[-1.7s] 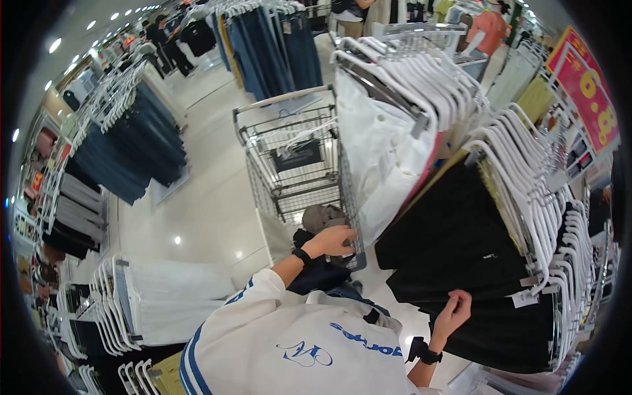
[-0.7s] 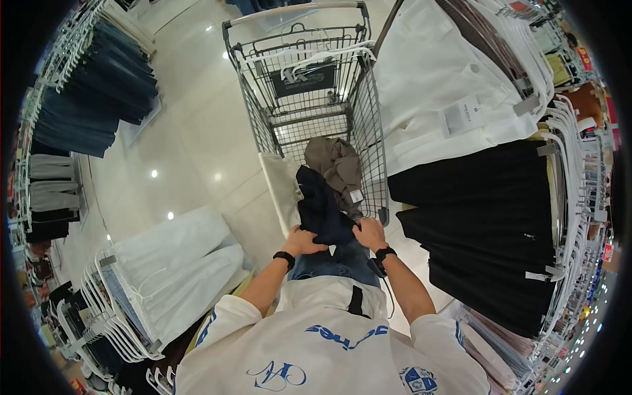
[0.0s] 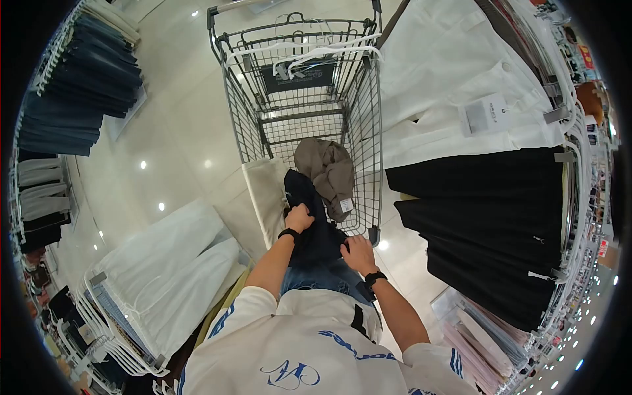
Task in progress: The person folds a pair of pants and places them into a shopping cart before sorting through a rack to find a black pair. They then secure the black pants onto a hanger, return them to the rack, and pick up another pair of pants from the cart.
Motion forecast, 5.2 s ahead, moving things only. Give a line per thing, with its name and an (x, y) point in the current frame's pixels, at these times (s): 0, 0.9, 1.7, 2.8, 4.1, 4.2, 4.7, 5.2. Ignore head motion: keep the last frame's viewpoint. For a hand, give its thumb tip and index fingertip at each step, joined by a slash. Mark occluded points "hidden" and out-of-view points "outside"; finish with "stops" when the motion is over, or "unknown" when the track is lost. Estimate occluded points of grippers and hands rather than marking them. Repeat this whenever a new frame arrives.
dark navy shorts: (312, 222) (334, 236) (344, 237) (320, 244) (302, 285) (301, 284) (332, 279) (437, 359)
white clip hanger: (301, 49) (301, 49) (301, 49) (297, 57) (304, 69) (304, 73) (395, 206) (464, 285)
left hand: (311, 218)/(306, 211) (332, 219)/(329, 189) (315, 240)/(318, 230) (308, 264)/(305, 246) (292, 307)/(287, 275) (292, 306)/(287, 273) (306, 268)/(302, 245) (452, 311)/(468, 289)
right hand: (342, 246)/(347, 243) (351, 224)/(346, 218) (361, 213)/(353, 212) (355, 54)/(364, 56) (375, 52)/(384, 52) (384, 60)/(394, 60) (449, 236)/(446, 242) (470, 324)/(464, 327)

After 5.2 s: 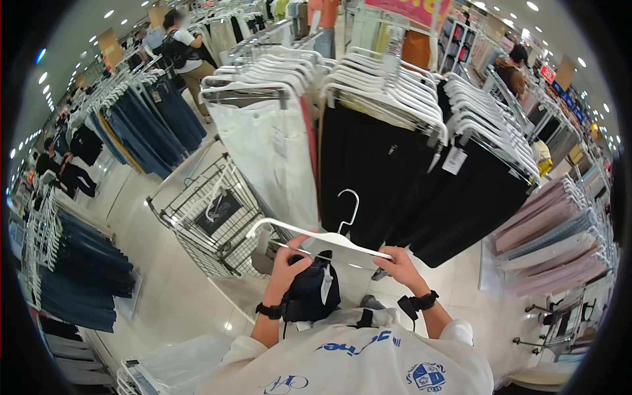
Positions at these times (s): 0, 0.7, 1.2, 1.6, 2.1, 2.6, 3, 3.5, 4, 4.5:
dark navy shorts: (312, 291) (413, 277) (441, 282) (454, 290) (462, 295) (454, 291) (457, 285) (474, 274) (478, 281) (475, 291)
white clip hanger: (331, 240) (424, 251) (445, 257) (460, 256) (487, 253) (492, 250) (521, 246) (534, 263) (537, 270) (525, 274)
left hand: (305, 257)/(308, 238) (413, 225)/(413, 240) (436, 236)/(434, 251) (450, 236)/(448, 250) (473, 242)/(468, 250) (464, 252)/(464, 250) (471, 251)/(467, 247) (477, 266)/(476, 245) (484, 270)/(483, 261) (486, 282)/(482, 277)
right hand: (373, 260)/(379, 266) (573, 315)/(568, 306) (589, 307)/(587, 308) unknown

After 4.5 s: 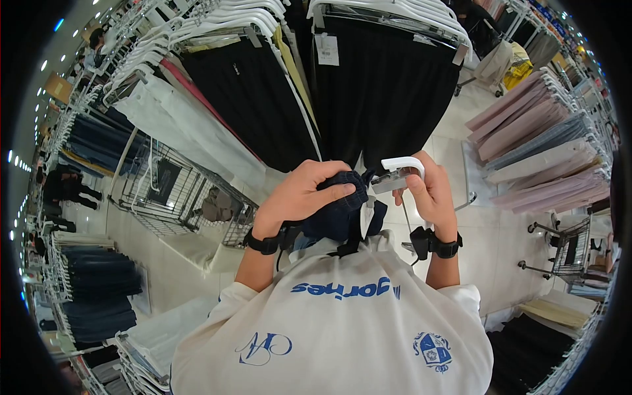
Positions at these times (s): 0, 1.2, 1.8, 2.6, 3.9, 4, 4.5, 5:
dark navy shorts: (334, 207) (345, 212) (347, 219) (354, 224) (365, 212) (364, 211) (363, 217) (357, 219)
white clip hanger: (407, 173) (401, 168) (400, 175) (404, 185) (395, 172) (399, 170) (403, 181) (392, 183)
left hand: (351, 191)/(349, 184) (364, 190)/(360, 186) (362, 181)/(353, 189) (369, 192)/(357, 193) (369, 182)/(361, 179) (370, 185)/(361, 179) (374, 192)/(368, 189) (367, 195)/(357, 193)
right hand: (406, 174)/(401, 174) (402, 167)/(398, 178) (401, 175)/(400, 187) (403, 186)/(405, 194) (393, 174)/(398, 182) (399, 172)/(402, 180) (401, 185)/(407, 189) (385, 192)/(397, 193)

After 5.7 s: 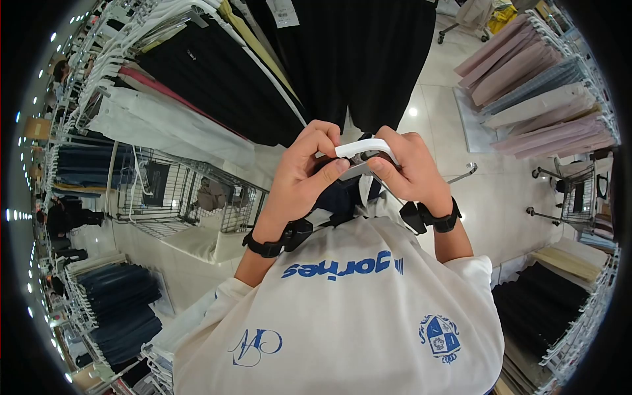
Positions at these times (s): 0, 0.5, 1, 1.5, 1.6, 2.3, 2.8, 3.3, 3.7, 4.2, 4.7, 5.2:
dark navy shorts: (338, 197) (342, 200) (342, 181) (307, 179) (302, 188) (277, 190) (313, 170) (325, 168) (330, 175) (330, 192) (347, 188) (342, 191)
white clip hanger: (373, 149) (368, 154) (375, 133) (357, 123) (357, 136) (319, 90) (329, 87) (332, 104) (350, 131) (348, 145) (336, 140) (344, 139)
left hand: (347, 166)/(334, 163) (369, 179)/(369, 154) (350, 156)/(357, 125) (283, 176)/(265, 117) (269, 198)/(247, 125) (165, 195)/(166, 157) (195, 159)/(197, 129) (232, 154)/(239, 142) (279, 170)/(272, 128) (330, 165)/(335, 143) (318, 162)/(324, 146) (330, 164)/(335, 152)
right hand: (365, 162)/(378, 157) (362, 166)/(371, 154) (449, 139)/(454, 131) (399, 134)/(396, 130) (383, 132)/(381, 121) (334, 143)/(329, 130) (428, 135)/(414, 102) (420, 136)/(410, 133) (344, 155)/(348, 145) (339, 182)/(338, 159) (362, 168)/(370, 158) (365, 167)/(378, 152)

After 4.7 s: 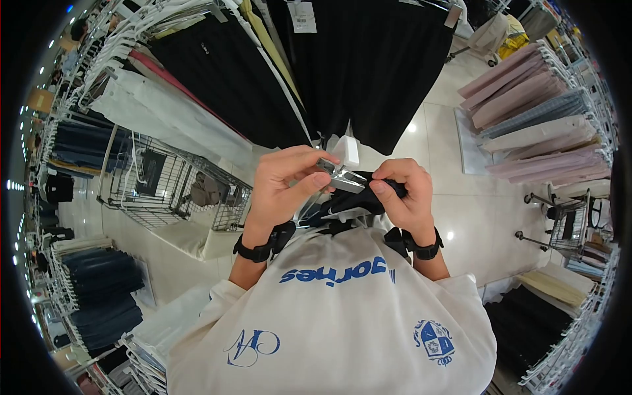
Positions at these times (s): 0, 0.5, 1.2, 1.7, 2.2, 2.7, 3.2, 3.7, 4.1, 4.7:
dark navy shorts: (351, 202) (351, 204) (368, 204) (372, 200) (376, 198) (357, 213) (367, 187) (366, 168) (375, 160) (310, 127)
white clip hanger: (346, 155) (356, 155) (375, 163) (382, 165) (390, 164) (349, 169) (319, 145) (329, 111) (331, 103) (247, 74)
left hand: (326, 175)/(333, 159) (338, 178)/(343, 167) (357, 192)/(362, 177) (363, 185)/(362, 170) (371, 183)/(373, 166) (372, 203)/(378, 180) (361, 185)/(366, 150) (274, 127)/(268, 115) (270, 127)/(276, 128) (181, 109)/(185, 110)
right hand: (367, 184)/(376, 175) (370, 184)/(384, 171) (393, 172)/(405, 165) (415, 158)/(417, 149) (417, 152)/(412, 142) (382, 171)/(367, 161) (379, 147)/(369, 134) (428, 119)/(411, 99) (466, 89)/(438, 78) (321, 22)/(309, 14)

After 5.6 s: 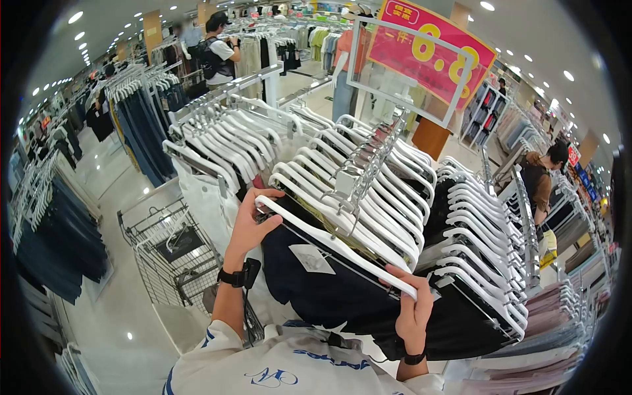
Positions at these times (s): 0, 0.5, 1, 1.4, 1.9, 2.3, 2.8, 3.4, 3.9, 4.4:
metal shopping cart: (186, 262) (186, 262) (186, 262) (186, 262) (189, 267) (190, 265) (194, 273) (203, 292) (216, 302) (229, 317)
dark navy shorts: (331, 284) (336, 269) (334, 273) (329, 278) (328, 288) stops
white clip hanger: (334, 242) (343, 221) stops
left hand: (282, 217)/(277, 194) (293, 187)/(289, 178) (287, 193)/(280, 189) (259, 247)/(263, 240) (256, 339)/(244, 330) (263, 345)/(242, 327) (270, 358)/(246, 340) (300, 377)/(271, 359) (316, 372)/(298, 354) (338, 372)/(328, 361)
right hand: (406, 288)/(400, 280) (411, 262)/(403, 259) (403, 271)/(397, 261) (400, 276)/(396, 259) (423, 301)/(428, 289) (435, 350)/(435, 344) outside outside (461, 371)/(471, 357) (459, 355)/(458, 350)

